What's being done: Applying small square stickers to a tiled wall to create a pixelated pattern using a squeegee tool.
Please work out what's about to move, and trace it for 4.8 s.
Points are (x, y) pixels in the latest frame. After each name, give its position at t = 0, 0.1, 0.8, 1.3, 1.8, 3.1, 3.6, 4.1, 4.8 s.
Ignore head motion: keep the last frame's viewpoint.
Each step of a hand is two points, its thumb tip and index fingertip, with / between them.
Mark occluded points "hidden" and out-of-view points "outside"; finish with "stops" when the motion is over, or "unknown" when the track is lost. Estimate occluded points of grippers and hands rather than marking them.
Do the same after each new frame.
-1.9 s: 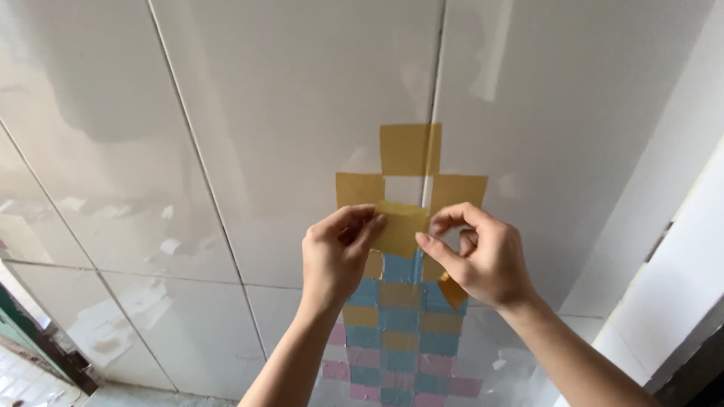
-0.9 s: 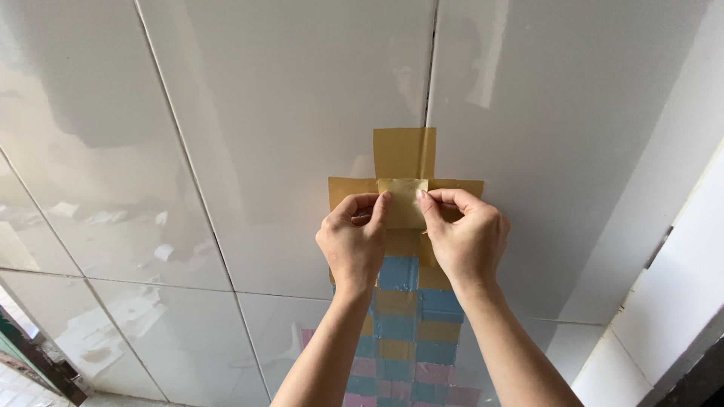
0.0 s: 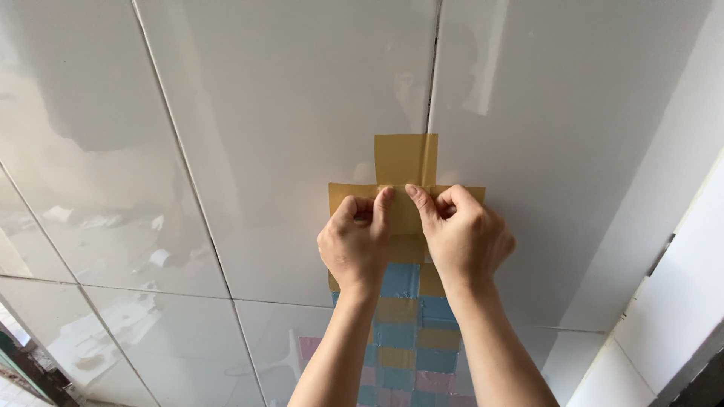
white slotted plastic squeegee: hidden hidden hidden hidden hidden outside hidden hidden (402, 262)
left hand: (389, 190)/(379, 213) (389, 190)/(377, 215) (396, 217)/(374, 233) (401, 231)/(371, 242) (428, 260)/(418, 203) (414, 306)/(416, 249) unknown
right hand: (415, 189)/(439, 216) (416, 189)/(442, 223) (420, 228)/(454, 256) (438, 216)/(466, 248) (421, 255)/(421, 204) (428, 294)/(425, 222) (439, 306)/(426, 226) (435, 294)/(422, 226) (465, 285)/(409, 252)

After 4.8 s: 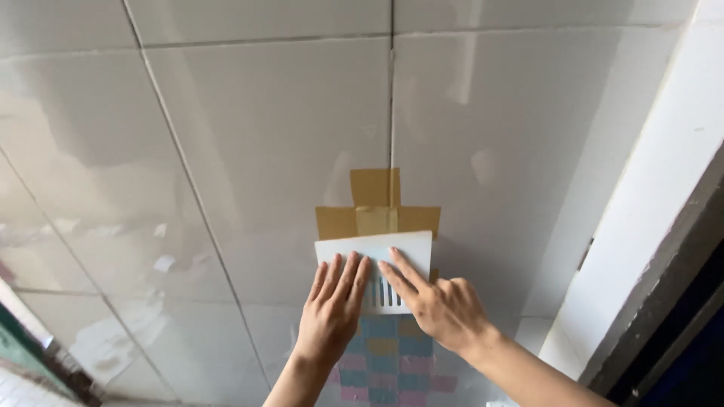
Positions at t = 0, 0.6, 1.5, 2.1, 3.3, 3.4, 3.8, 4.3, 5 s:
white slotted plastic squeegee: (374, 271) (367, 272) (369, 249) (378, 253) (376, 244) (376, 241) (377, 243) (378, 246) (384, 258)
left hand: (343, 286)/(365, 260) (337, 278)/(361, 255) (348, 253)/(366, 231) (356, 258)/(371, 236) (355, 254)/(369, 231) (353, 252)/(370, 230) (355, 253)/(372, 229) (358, 255)/(376, 232) (363, 264)/(378, 242)
right hand: (428, 284)/(384, 261) (421, 284)/(383, 260) (439, 260)/(395, 231) (438, 261)/(398, 235) (438, 254)/(396, 231) (438, 254)/(398, 229) (441, 255)/(399, 231) (435, 258)/(398, 235) (439, 268)/(400, 245)

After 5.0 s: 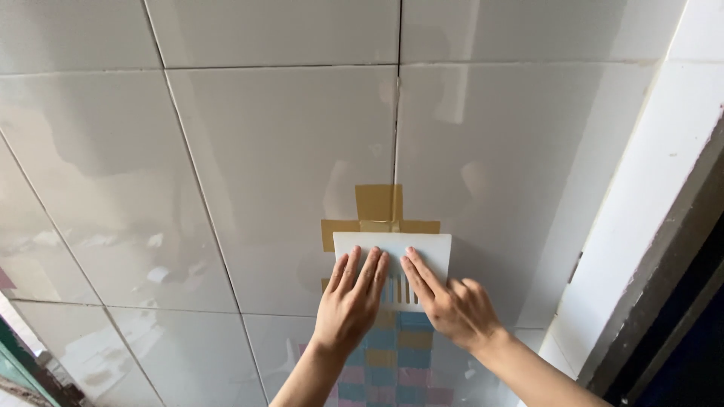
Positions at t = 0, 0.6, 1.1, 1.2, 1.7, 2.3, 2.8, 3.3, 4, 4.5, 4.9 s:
white slotted plastic squeegee: (393, 270) (392, 258) (392, 255) (392, 264) (393, 278) (399, 290) (394, 295) (392, 277) (389, 257) (392, 277) (391, 288)
left hand: (369, 276)/(385, 255) (370, 265)/(385, 242) (365, 261)/(385, 237) (370, 270)/(384, 247) (370, 287)/(386, 262) (380, 294)/(394, 273) (368, 304)/(386, 279) (367, 285)/(385, 265) (360, 270)/(385, 253) (366, 289)/(390, 270) (357, 302)/(385, 283)
right hand: (442, 281)/(406, 258) (447, 271)/(408, 246) (445, 268)/(407, 242) (448, 278)/(406, 253) (443, 290)/(405, 264) (453, 307)/(415, 278) (446, 312)/(404, 284) (436, 282)/(400, 267) (427, 268)/(394, 259) (432, 285)/(396, 280) (432, 295)/(397, 293)

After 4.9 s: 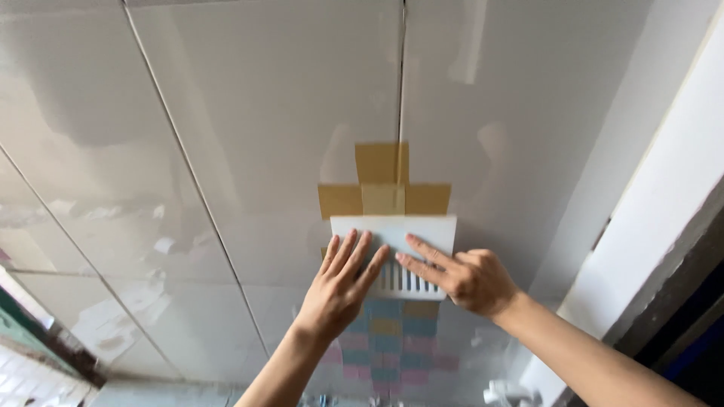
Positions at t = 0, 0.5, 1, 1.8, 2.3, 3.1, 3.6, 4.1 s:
mustard square sticker: hidden (449, 309) (424, 323) (392, 359) (309, 291) (305, 229) stops
right hand: (436, 263)/(398, 260) (504, 278)/(458, 276) (435, 335)/(444, 318) (407, 366)/(406, 329) (375, 293)/(371, 278) (331, 247)/(323, 233) (327, 255)/(318, 239) (332, 253)/(326, 234)

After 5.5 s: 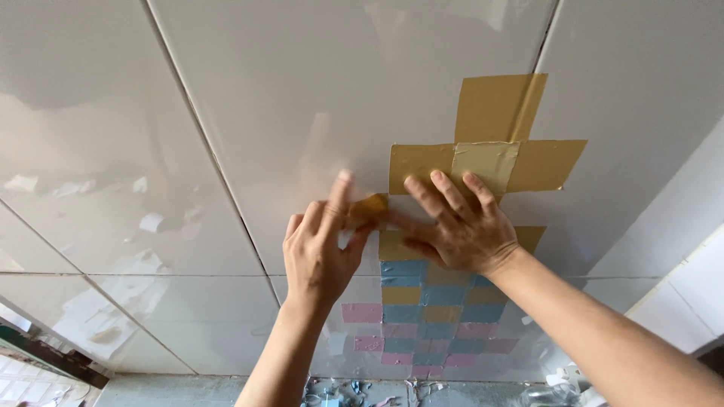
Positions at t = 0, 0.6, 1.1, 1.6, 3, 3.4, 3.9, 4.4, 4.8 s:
mustard square sticker: (366, 210) (373, 215) (379, 211) (374, 223) (373, 211) (370, 211) (368, 211) (369, 217) (364, 217)
left hand: (366, 217)/(349, 177) (370, 226)/(364, 224) (372, 228)/(372, 227) (356, 226)/(359, 222) (359, 216)/(356, 211) (362, 216)/(354, 210) (360, 215)/(349, 211) (366, 232)/(354, 233) (352, 225)/(343, 221)
right hand: (399, 245)/(381, 219) (400, 248)/(377, 219) (402, 242)/(381, 215) (405, 248)/(403, 211) (406, 244)/(378, 224) (407, 244)/(389, 228) (408, 262)/(383, 216) (417, 257)/(383, 228) (417, 251)/(382, 228)

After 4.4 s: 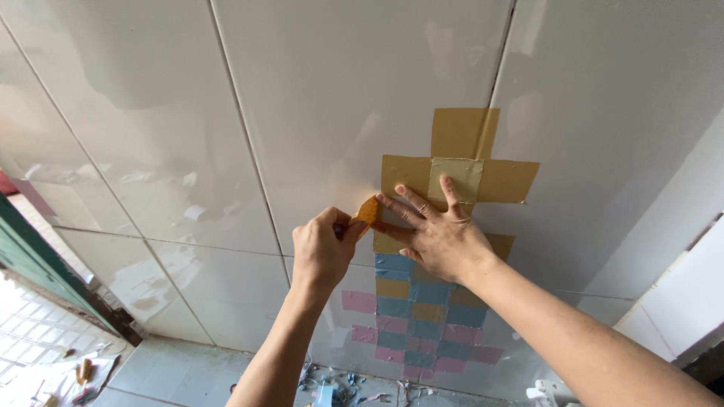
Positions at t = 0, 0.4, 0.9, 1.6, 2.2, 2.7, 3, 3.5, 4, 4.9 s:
left hand: (361, 224)/(352, 224) (351, 218)/(345, 215) (364, 227)/(355, 230) (355, 223)/(347, 219) (360, 218)/(351, 217) (357, 218)/(350, 217) (358, 221)/(349, 219) (355, 220)/(347, 218) (354, 219)/(346, 216) (353, 214)/(347, 210)
right hand: (403, 250)/(376, 223) (404, 246)/(375, 223) (398, 243)/(373, 220) (402, 242)/(385, 224) (397, 243)/(371, 228) (396, 244)/(373, 222) (395, 243)/(372, 219) (394, 243)/(370, 219) (394, 244)/(376, 214) (386, 245)/(372, 213)

